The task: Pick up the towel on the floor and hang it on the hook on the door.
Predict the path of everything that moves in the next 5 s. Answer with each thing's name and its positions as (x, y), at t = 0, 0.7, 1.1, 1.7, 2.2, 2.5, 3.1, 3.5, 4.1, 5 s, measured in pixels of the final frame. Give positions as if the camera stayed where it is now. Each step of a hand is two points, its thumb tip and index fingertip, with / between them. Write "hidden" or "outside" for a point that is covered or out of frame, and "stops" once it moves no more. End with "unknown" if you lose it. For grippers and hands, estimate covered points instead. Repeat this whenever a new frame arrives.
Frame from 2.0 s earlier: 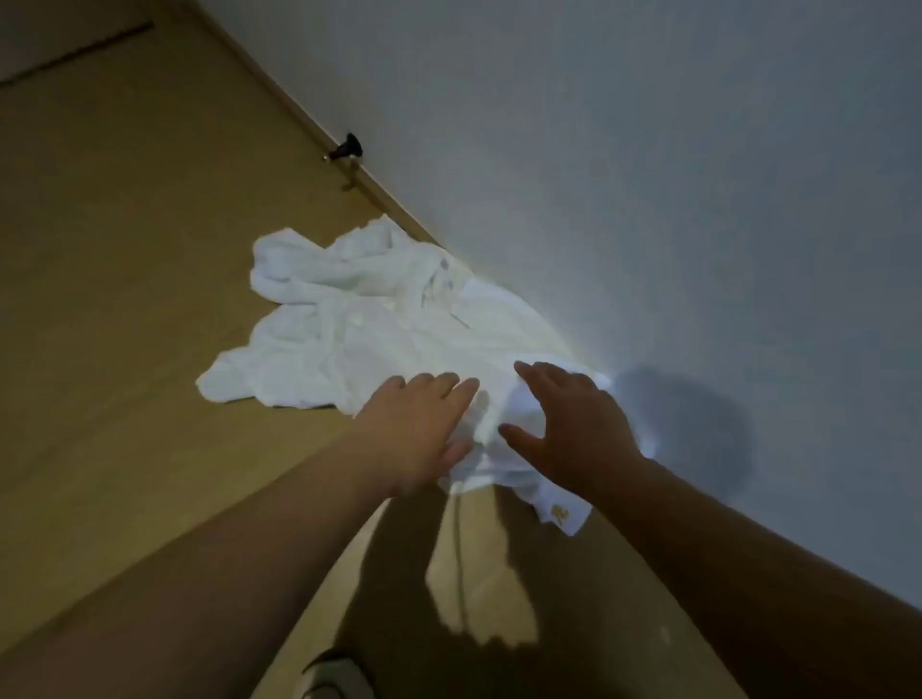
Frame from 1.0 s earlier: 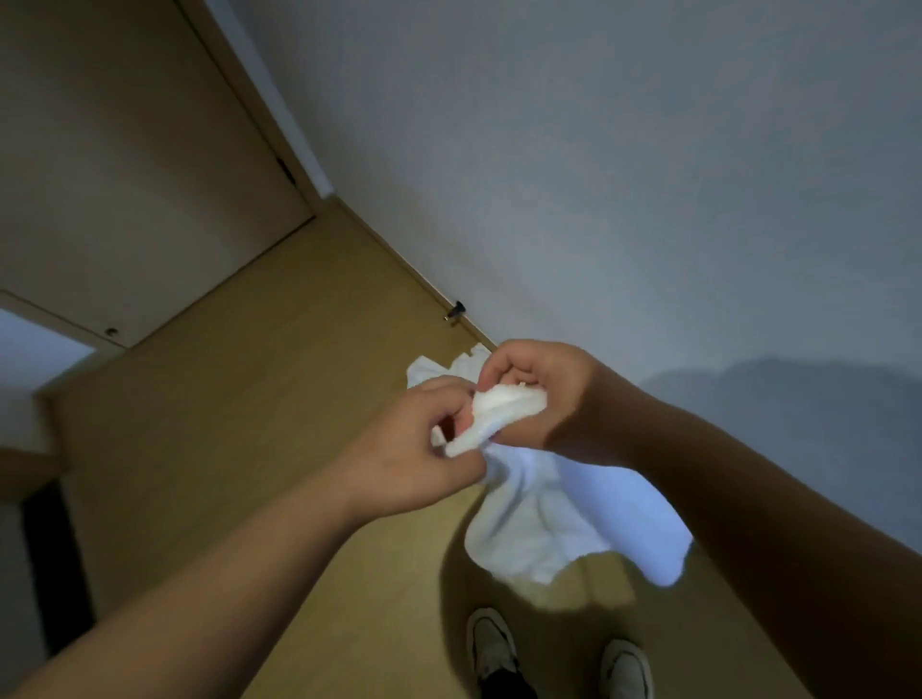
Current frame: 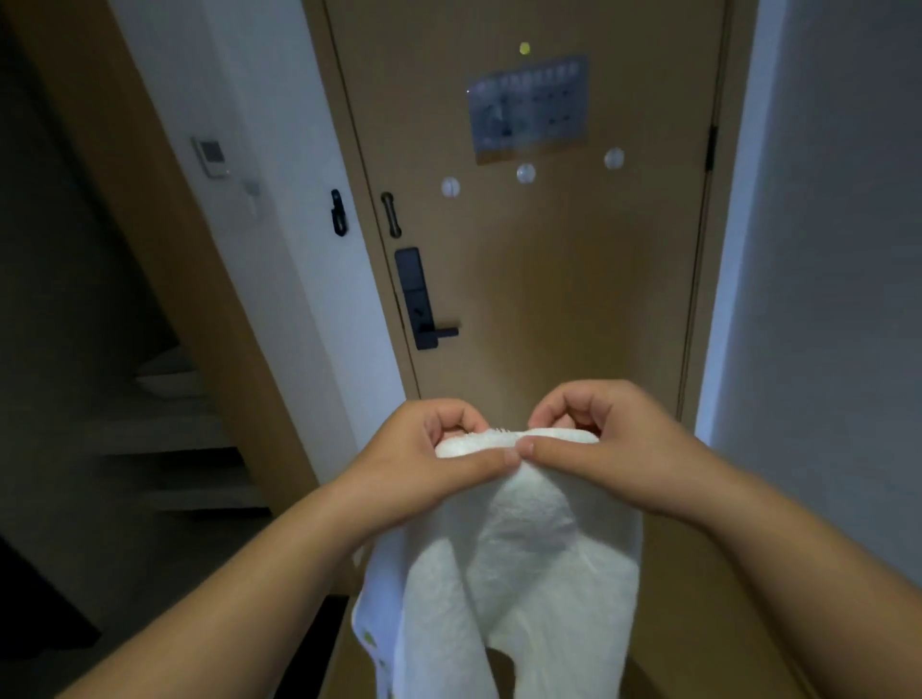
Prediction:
white towel: (504, 562) (465, 248) (453, 224) (454, 229) (456, 237) (460, 211) stops
left hand: (514, 457)/(491, 455) (438, 180)/(433, 178) (439, 170)/(441, 169) (447, 194)/(448, 197) (452, 204)/(446, 192) (483, 243)/(478, 225) (628, 392)/(670, 360) (792, 606)/(901, 598) outside outside
right hand: (516, 446)/(530, 444) (453, 181)/(458, 181) (454, 170)/(455, 168) (451, 197)/(451, 198) (446, 202)/(451, 192) (485, 245)/(494, 229) (643, 387)/(697, 383) (829, 690)/outside outside outside

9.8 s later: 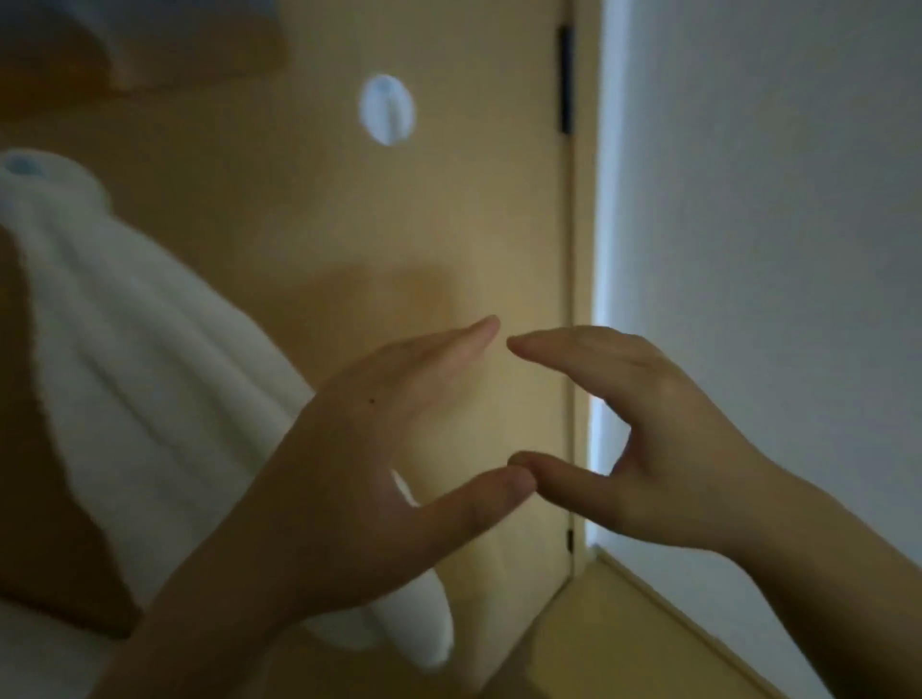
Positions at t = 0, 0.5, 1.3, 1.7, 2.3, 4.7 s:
white towel: hidden outside outside outside outside (477, 299)

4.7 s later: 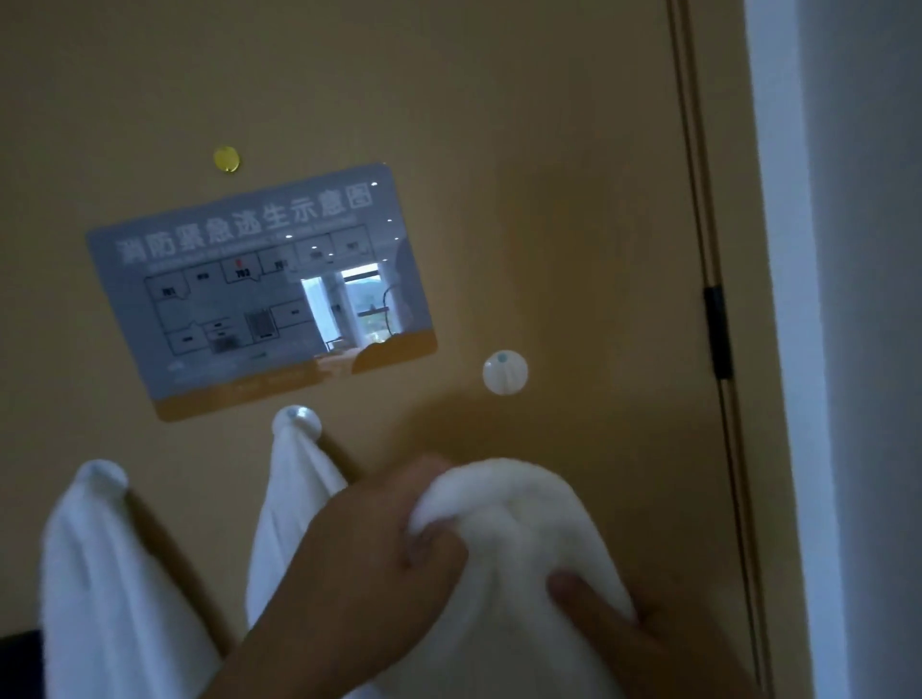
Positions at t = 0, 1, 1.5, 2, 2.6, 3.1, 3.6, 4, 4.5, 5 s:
white towel: (511, 584) (518, 449) (535, 463) (535, 478) (537, 484) (536, 490) (559, 608) stops
left hand: (458, 532)/(484, 487) (469, 396)/(470, 368) (486, 406)/(492, 390) (520, 392)/(508, 371) (514, 385)/(513, 379) (515, 383)/(518, 362) outside unknown
right hand: (511, 605)/(548, 604) (511, 354)/(504, 352) (517, 356)/(509, 350) (529, 390)/(510, 378) (529, 377)/(513, 373) (538, 393)/(521, 385) outside unknown

